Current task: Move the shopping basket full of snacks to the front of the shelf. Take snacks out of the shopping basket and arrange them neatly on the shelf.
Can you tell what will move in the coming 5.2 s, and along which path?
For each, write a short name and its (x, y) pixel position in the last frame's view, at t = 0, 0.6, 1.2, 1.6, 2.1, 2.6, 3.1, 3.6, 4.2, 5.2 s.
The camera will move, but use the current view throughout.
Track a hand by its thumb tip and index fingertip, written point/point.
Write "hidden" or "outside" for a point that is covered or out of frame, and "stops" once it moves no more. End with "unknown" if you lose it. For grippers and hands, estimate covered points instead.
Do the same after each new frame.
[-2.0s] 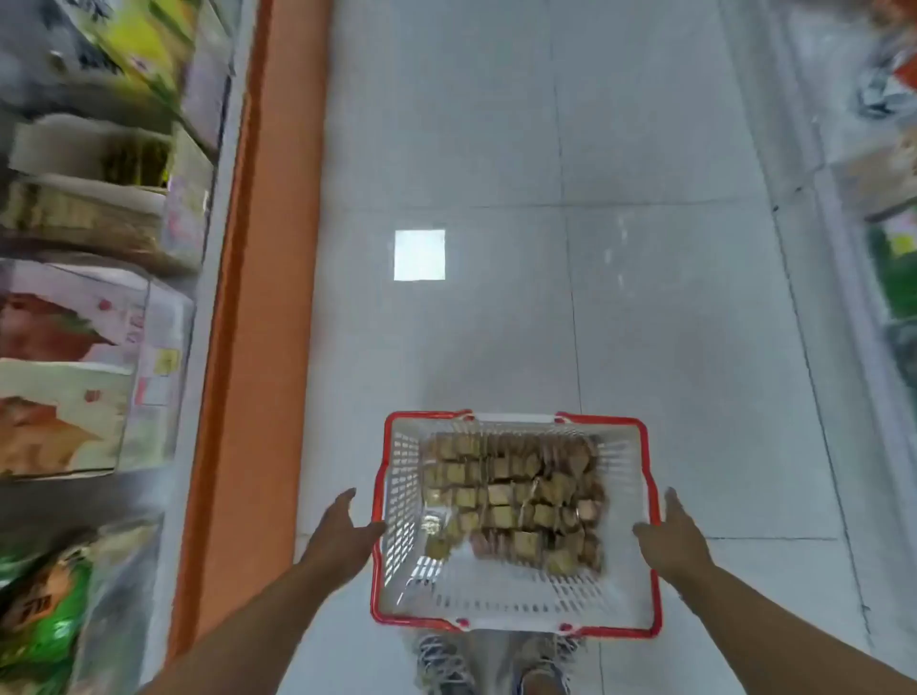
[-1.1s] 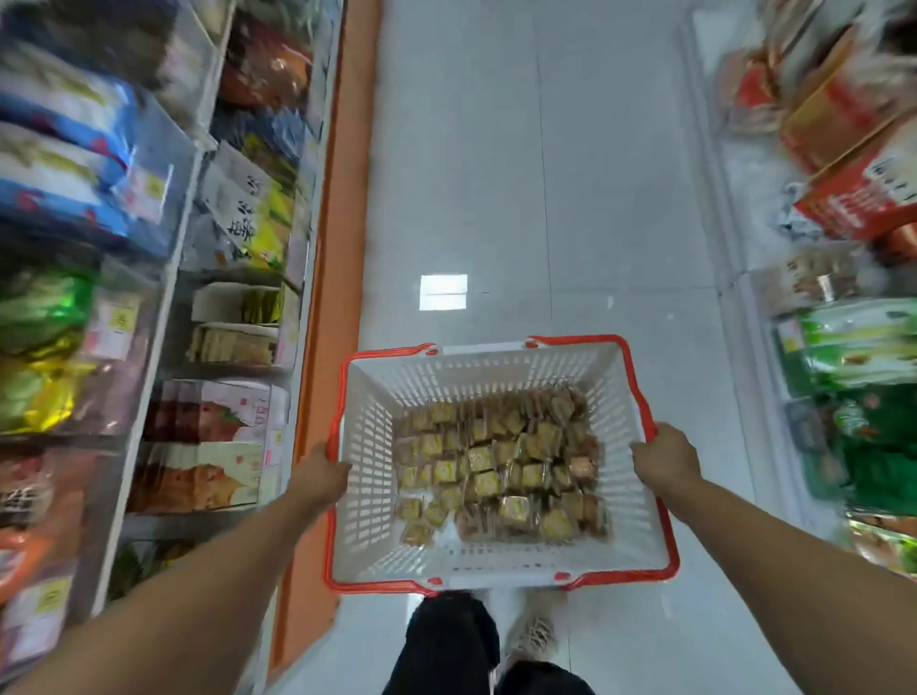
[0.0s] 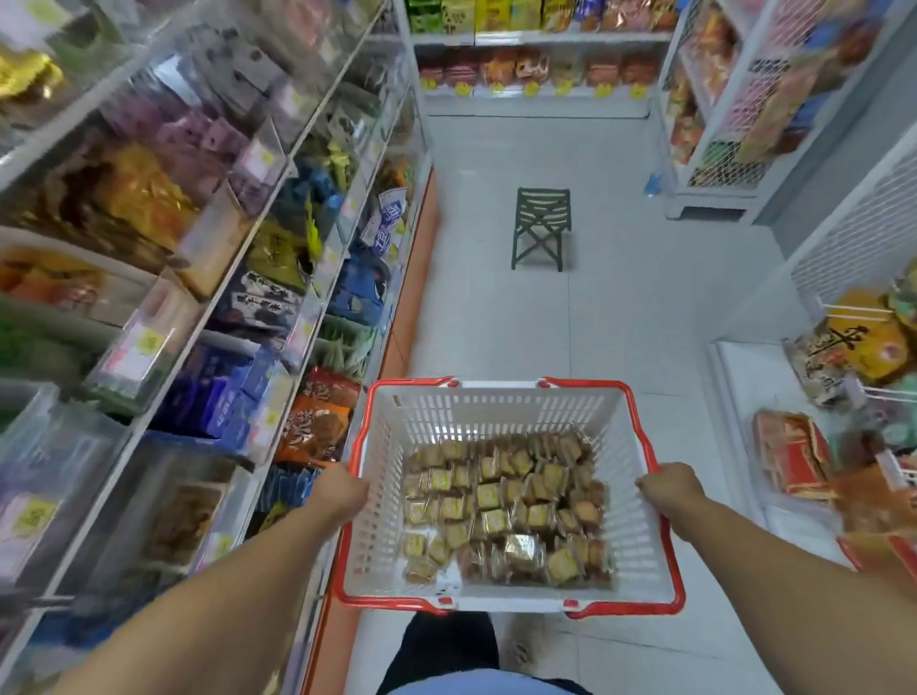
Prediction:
white shopping basket with red rim: (509, 499) (509, 299) (524, 178) (509, 139) (484, 124) (482, 171) (475, 227) (462, 236) (467, 247) (467, 247)
left hand: (363, 484)/(355, 482) (405, 278)/(396, 287) (443, 165)/(435, 175) (441, 139)/(437, 152) (436, 135)/(435, 146) (464, 178)/(467, 181) (460, 238)/(462, 240) (458, 242)/(452, 252) (462, 221)/(451, 224) (451, 229)/(441, 227)
right hand: (644, 488)/(643, 490) (604, 270)/(606, 276) (596, 135)/(596, 137) (557, 86)/(560, 88) (508, 63)/(509, 67) (476, 115)/(479, 120) (476, 178)/(477, 177) (467, 187)/(465, 188) (456, 206)/(445, 210) (452, 211)/(448, 211)

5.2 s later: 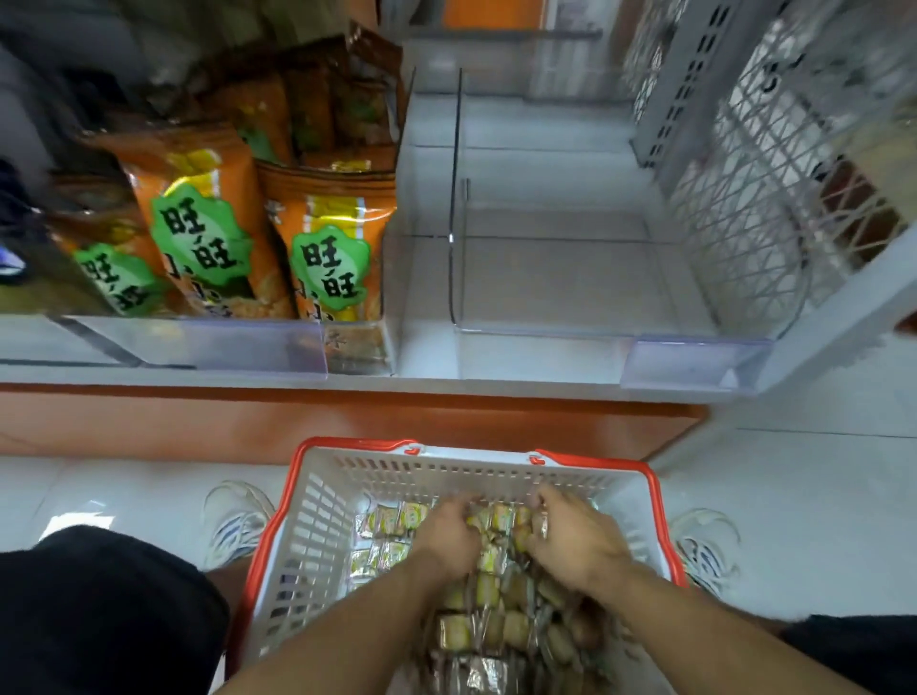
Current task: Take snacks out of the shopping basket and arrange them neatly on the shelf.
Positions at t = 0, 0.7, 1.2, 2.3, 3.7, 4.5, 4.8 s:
bunch of wrapped biscuits: (502, 527) (573, 313) (566, 297) (565, 334) (499, 360) (488, 280) (508, 270)
left hand: (467, 529)/(485, 492) (504, 324)/(556, 414) (548, 257)/(574, 292) (595, 414)/(568, 281) (523, 310)/(543, 350) (473, 290)/(489, 301) (468, 266)/(482, 291)
right hand: (525, 528)/(533, 509) (600, 274)/(598, 209) (527, 319)/(531, 240) (616, 396)/(537, 268) (522, 405)/(488, 242) (558, 261)/(524, 286) (586, 233)/(533, 234)

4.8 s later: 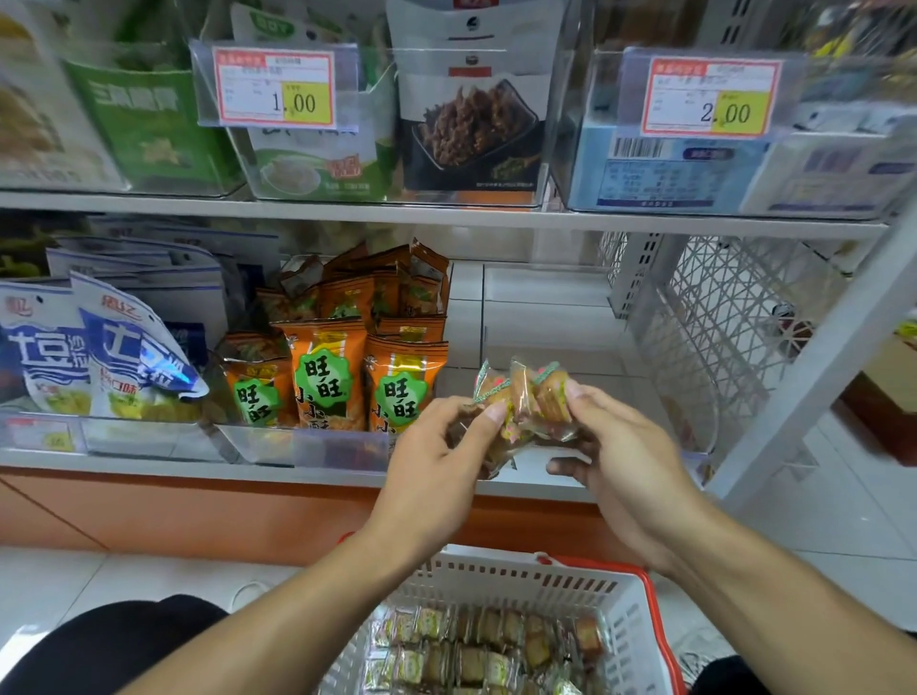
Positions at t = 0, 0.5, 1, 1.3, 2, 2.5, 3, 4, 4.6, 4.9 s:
bunch of wrapped biscuits: (519, 408) (521, 405) (508, 393) (484, 365) (487, 374) (492, 368) (506, 373) (494, 381) (515, 376) (527, 429)
small wrapped biscuit: hidden hidden (562, 351) (550, 306) (569, 330) (541, 379) (508, 340) (497, 325) stops
left hand: (496, 407)/(504, 420) (499, 398)/(504, 418) (494, 375)/(512, 384) (473, 346)/(490, 351) (475, 360)/(491, 366) (501, 365)/(502, 376) (508, 359)/(493, 396) (497, 366)/(512, 390) (482, 367)/(508, 387) (516, 401)/(513, 438)
right hand: (563, 388)/(533, 389) (546, 403)/(522, 396) (552, 349)/(545, 335) (557, 309)/(538, 295) (570, 338)/(556, 327) (539, 388)/(511, 374) (515, 355)/(511, 347) (499, 402)/(503, 361) (547, 400)/(531, 348) (542, 450)/(515, 387)

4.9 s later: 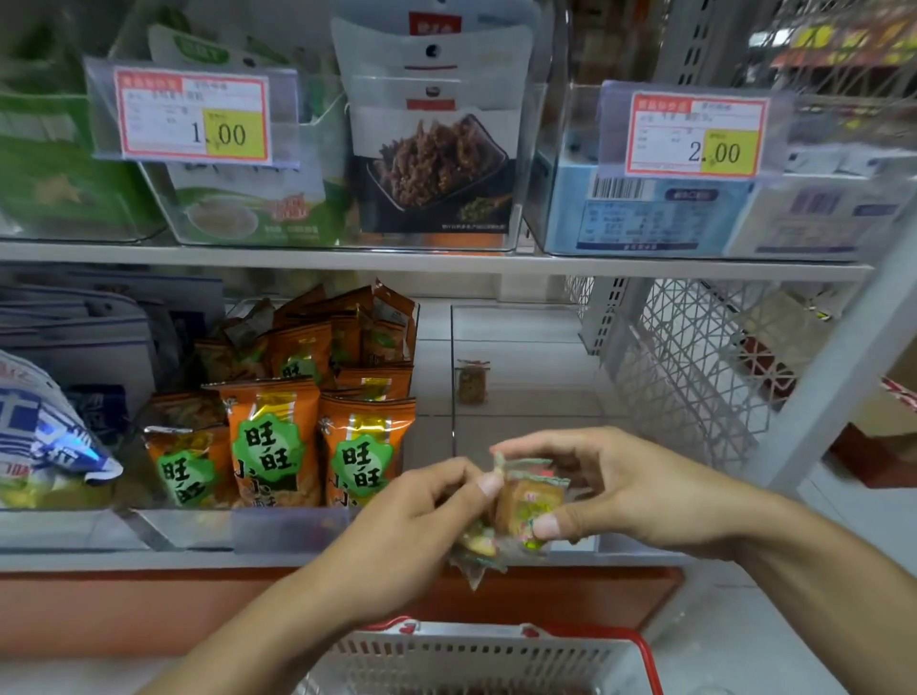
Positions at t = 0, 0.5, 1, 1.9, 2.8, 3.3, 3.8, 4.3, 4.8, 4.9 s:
bunch of wrapped biscuits: (512, 510) (505, 496) (495, 447) (490, 430) (505, 414) (479, 401) stops
left hand: (497, 471)/(494, 513) (492, 497)/(459, 392) (453, 446)/(432, 394) (402, 426)/(402, 406) (522, 482)/(472, 395) (528, 492)/(494, 405) (494, 508)/(492, 473) outside outside outside
right hand: (530, 529)/(493, 452) (544, 532)/(495, 463) (540, 469)/(502, 438) (520, 440)/(485, 408) (501, 447)/(493, 417) (475, 392)/(479, 371) (519, 357)/(504, 325) outside outside outside

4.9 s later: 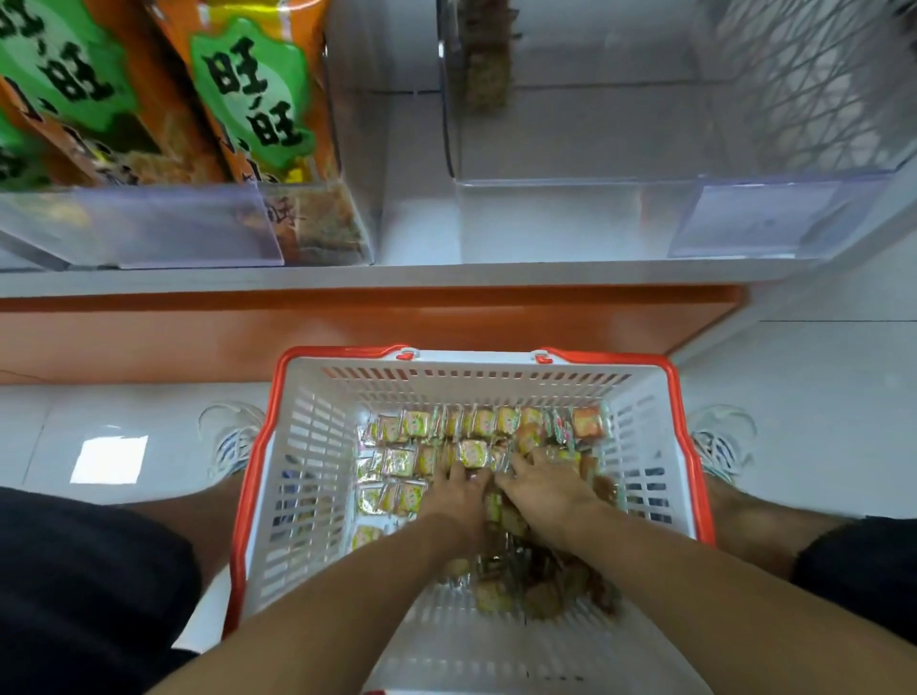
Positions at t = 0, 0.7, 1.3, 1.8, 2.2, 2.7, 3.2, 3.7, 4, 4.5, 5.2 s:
bunch of wrapped biscuits: (496, 504) (504, 481) (522, 389) (513, 288) (490, 174) (528, 111) (477, 139) (537, 138) (509, 203) (433, 87) (524, 309)
wrapped biscuit with yellow-pink label: hidden hidden (587, 483) (623, 390) (716, 269) (716, 250) (735, 261) outside hidden hidden hidden
left hand: (501, 542)/(487, 468) (509, 510)/(508, 485) (565, 411)/(562, 384) (445, 210)/(496, 283) (444, 18)/(550, 170) (523, 251)/(542, 199) (520, 150)/(502, 108) (453, 12)/(524, 134) (517, 76)/(581, 204) (469, 63)/(509, 83) (592, 184)/(636, 272)
right hand: (536, 519)/(503, 469) (528, 492)/(501, 464) (530, 466)/(508, 421) (531, 361)/(486, 272) (434, 135)/(457, 145) outside/(507, 116) (509, 38)/(508, 206) (575, 86)/(631, 160) (554, 218)/(546, 165) (521, 93)/outside (588, 343)/(444, 178)

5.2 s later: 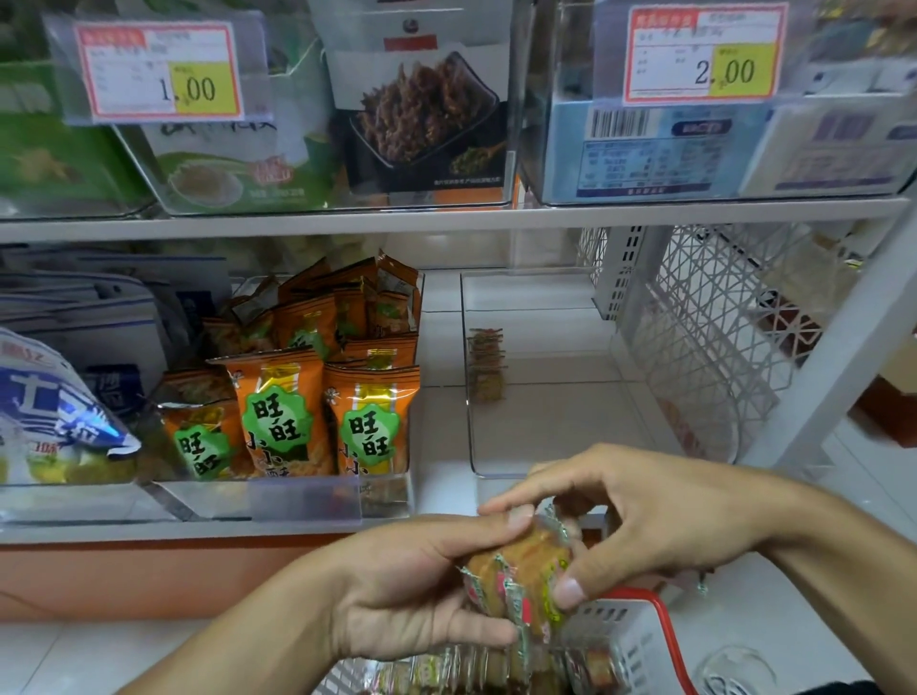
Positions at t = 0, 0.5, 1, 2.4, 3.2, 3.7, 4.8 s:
bunch of wrapped biscuits: (520, 576) (511, 408) (488, 392) stops
wrapped biscuit with orange label: hidden (440, 443) (455, 420) (470, 472) (473, 448) (494, 436) (495, 421)
wrapped biscuit with yellow-pink label: hidden hidden (562, 429) (536, 442) (549, 442) (511, 455) (501, 431)
left hand: (540, 529)/(575, 552) (516, 445)/(496, 399) (506, 425)/(464, 385) (462, 412)/(514, 438) (466, 420)/(471, 419) (466, 426)/(490, 424) (518, 470)/(476, 394)
right hand: (550, 598)/(480, 509) (524, 468)/(511, 413) (493, 422)/(498, 402) (539, 451)/(528, 414) (543, 459)/(529, 414) (498, 469)/(480, 442) (484, 416)/(489, 380)

